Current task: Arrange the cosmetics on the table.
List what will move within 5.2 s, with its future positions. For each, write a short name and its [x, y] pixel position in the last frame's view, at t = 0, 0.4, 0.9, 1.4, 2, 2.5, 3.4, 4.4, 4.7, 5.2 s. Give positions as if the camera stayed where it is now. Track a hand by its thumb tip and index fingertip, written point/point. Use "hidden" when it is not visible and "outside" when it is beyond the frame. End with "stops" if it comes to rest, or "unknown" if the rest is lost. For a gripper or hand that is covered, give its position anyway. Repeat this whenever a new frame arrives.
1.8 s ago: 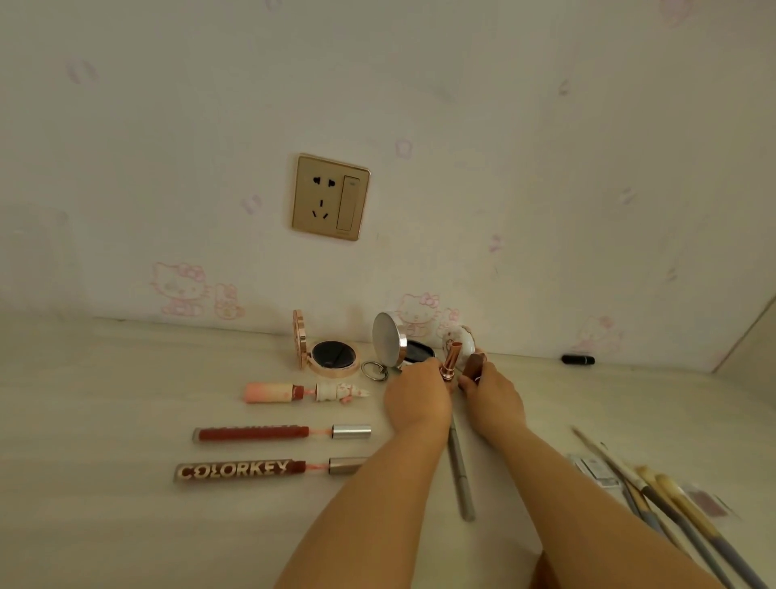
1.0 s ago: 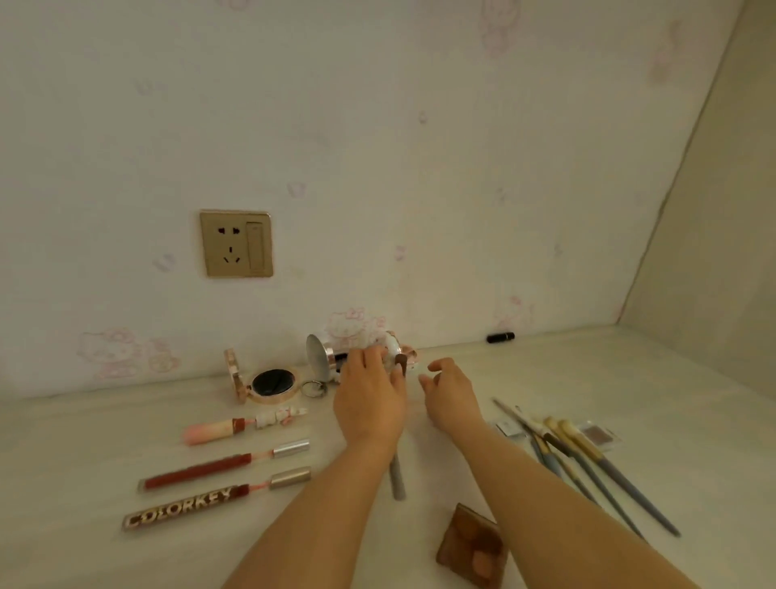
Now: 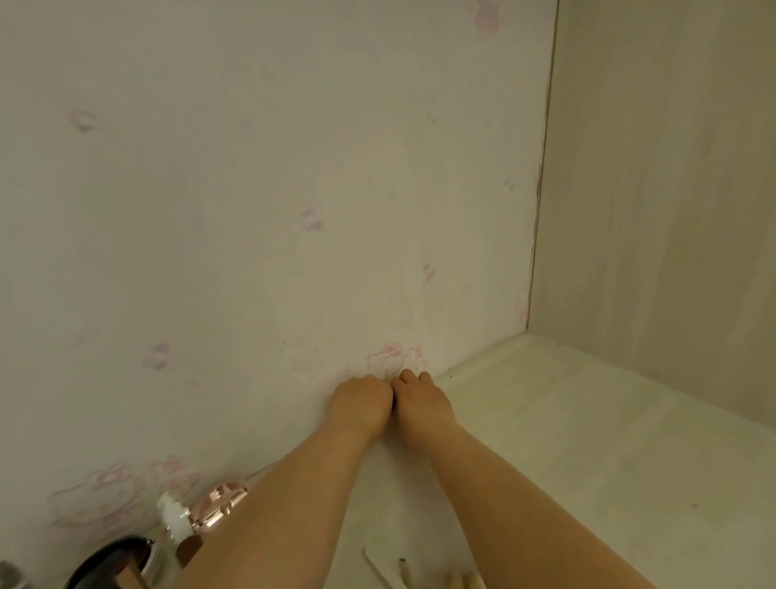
black lipstick: [371, 417] [370, 419] outside hidden outside outside outside outside stops
black lipstick cap: [379, 415] [375, 419] [235, 562] outside outside [244, 515] [236, 534] outside stops
left hand: [374, 394]/[379, 396] [359, 418]/[358, 417] outside unknown
right hand: [398, 396]/[391, 385] [378, 413]/[374, 406] outside/[210, 585] unknown

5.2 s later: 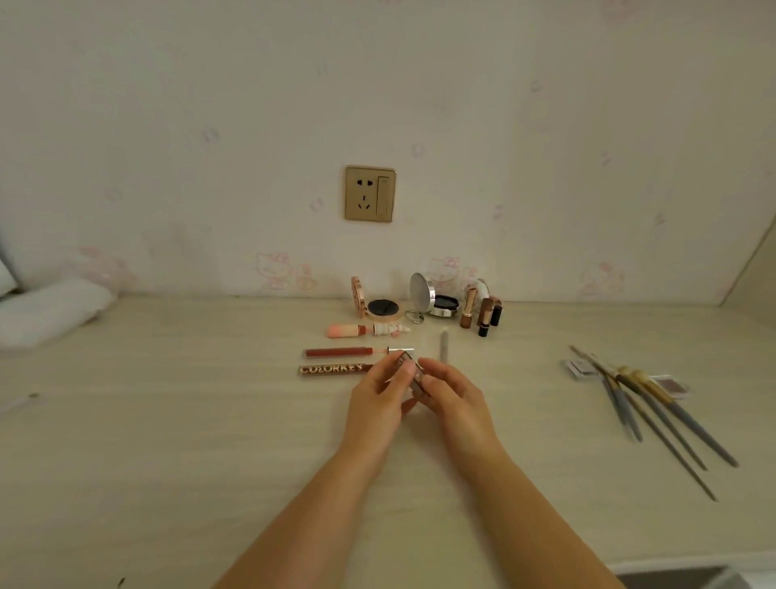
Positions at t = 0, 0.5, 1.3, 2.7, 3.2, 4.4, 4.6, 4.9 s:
brown eyeshadow palette: [411, 372] [410, 373] [419, 383] [425, 395] [483, 355] [504, 346] stops
left hand: [410, 362]/[410, 348] [408, 371]/[415, 354] [428, 395]/[411, 351] [447, 419]/[432, 358] [495, 357]/[470, 322] [499, 336]/[471, 307] [448, 331]/[451, 317] [470, 384]/[478, 375]
right hand: [416, 376]/[411, 361] [416, 379]/[409, 365] [430, 376]/[420, 380] [441, 387]/[412, 391] [505, 354]/[492, 338] [488, 354]/[525, 338] [499, 367]/[528, 350] [511, 395]/[508, 387]

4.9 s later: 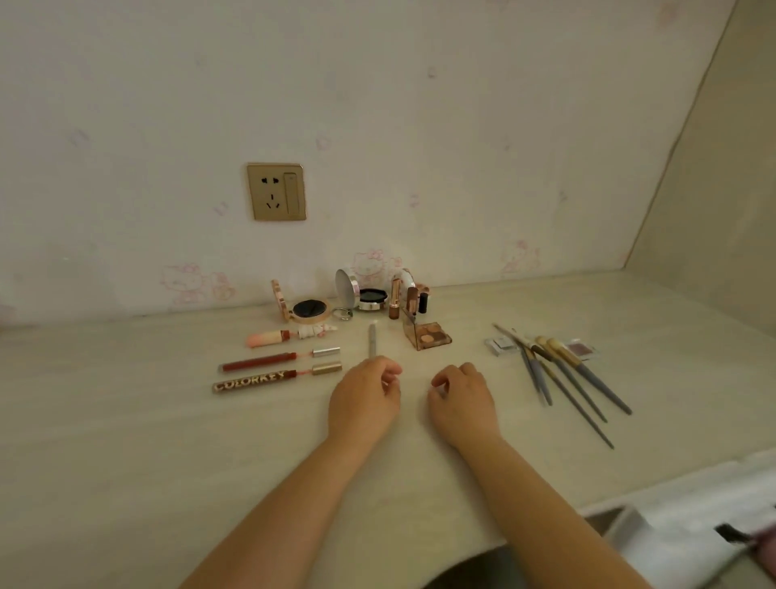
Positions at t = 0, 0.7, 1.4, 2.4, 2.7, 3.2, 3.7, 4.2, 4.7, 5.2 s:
orange eyeshadow in clear case: [502, 345] [505, 352] [508, 359] [349, 368] [329, 385] [321, 404] [327, 397] [337, 396] stops
left hand: [395, 377]/[402, 367] [506, 358]/[510, 333] [506, 365]/[505, 331] [349, 353]/[364, 362] [308, 372]/[339, 377] [345, 400]/[337, 380] [323, 391]/[333, 374] [325, 394]/[337, 371] [330, 384]/[331, 383] [352, 410]/[333, 370]
right hand: [436, 381]/[435, 374] [521, 382]/[515, 374] [527, 379]/[521, 375] [342, 382]/[350, 346] [322, 401]/[335, 366] [325, 423]/[315, 388] [324, 396]/[316, 377] [348, 377]/[338, 370] [336, 392]/[333, 381] [343, 377]/[328, 364]

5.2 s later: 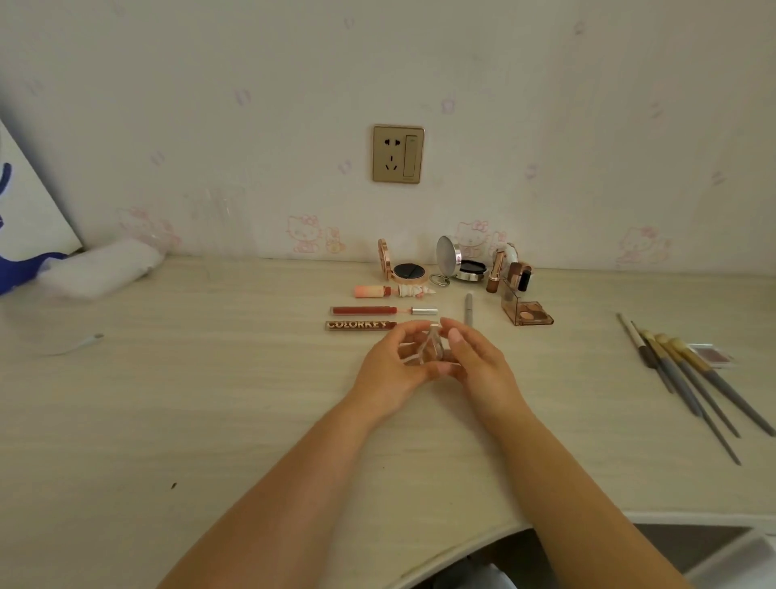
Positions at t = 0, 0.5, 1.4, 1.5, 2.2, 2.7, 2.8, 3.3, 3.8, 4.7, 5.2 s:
orange eyeshadow in clear case: [436, 347] [438, 352] [435, 347] [416, 351] [349, 349] stops
pink eyeshadow in clear case: [712, 356] [712, 356] [712, 356] [712, 356] [712, 356] [712, 356] [712, 356] [712, 356] [713, 356] [503, 316] [415, 337]
left hand: [452, 363]/[437, 324] [458, 369]/[449, 321] [423, 349]/[413, 313] [407, 354]/[398, 319] [336, 351]/[332, 325] [334, 333]/[309, 300] [334, 320]/[325, 297] [610, 330]/[612, 326] [727, 354]/[695, 338] [527, 321]/[510, 305] [423, 336]/[410, 325]
right hand: [446, 332]/[432, 318] [448, 340]/[425, 357] [434, 355]/[436, 325] [413, 361]/[417, 330] [347, 351]/[359, 330] [351, 350]/[364, 325] [373, 339]/[376, 329] [640, 342]/[621, 342] [768, 377]/[738, 361] [522, 308]/[510, 296] [405, 356]/[409, 312]

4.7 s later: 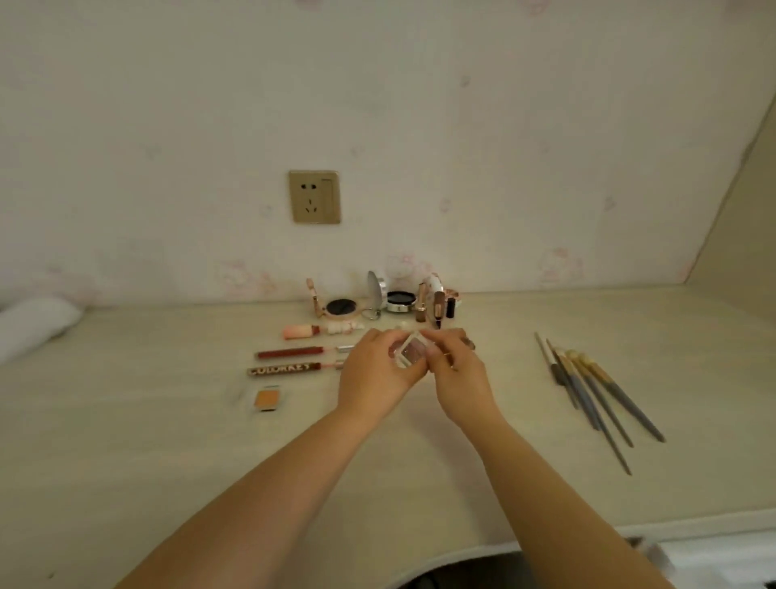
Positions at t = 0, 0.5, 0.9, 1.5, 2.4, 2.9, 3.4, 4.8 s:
pink eyeshadow in clear case: [412, 350] [324, 380] [321, 386] [324, 393] [339, 396] [330, 391] [341, 400] [333, 395]
left hand: [433, 353]/[420, 338] [332, 378]/[322, 367] [308, 372]/[327, 356] [338, 401]/[336, 364] [339, 400]/[339, 369] [320, 382]/[322, 365] [316, 380]/[326, 354] [312, 373]/[294, 344]
right hand: [428, 341]/[418, 330] [317, 400]/[316, 356] [315, 392]/[310, 379] [329, 378]/[318, 413] [352, 388]/[333, 413] [321, 392]/[333, 371] [342, 408]/[354, 382] [382, 369]/[402, 374]

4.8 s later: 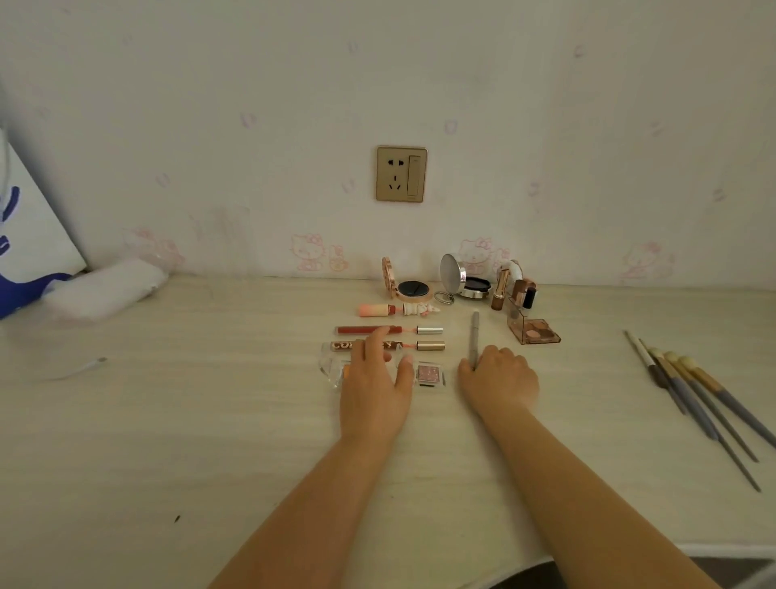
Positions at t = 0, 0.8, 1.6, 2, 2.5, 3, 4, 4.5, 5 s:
gray eyebrow pencil: [474, 340] [421, 331] [436, 396] [441, 408] [444, 407] [444, 402] [463, 355] [490, 310] [476, 328]
gray pencil cap: hidden hidden [453, 388] [453, 395] [455, 396] [454, 391] [507, 352] [505, 340] [507, 342]
left hand: [407, 351]/[388, 321] [423, 360]/[427, 351] [433, 388]/[420, 386] [439, 396]/[421, 419] [443, 396]/[417, 431] [449, 393]/[434, 397] [451, 359]/[462, 370] [483, 312]/[473, 301] [485, 330]/[477, 325]
right hand: [466, 354]/[484, 361] [445, 368]/[437, 378] [463, 366]/[441, 386] [462, 369]/[442, 393] [460, 371]/[442, 394] [461, 367]/[445, 393] [517, 351]/[503, 345] [515, 342]/[516, 344] [510, 337]/[530, 345]

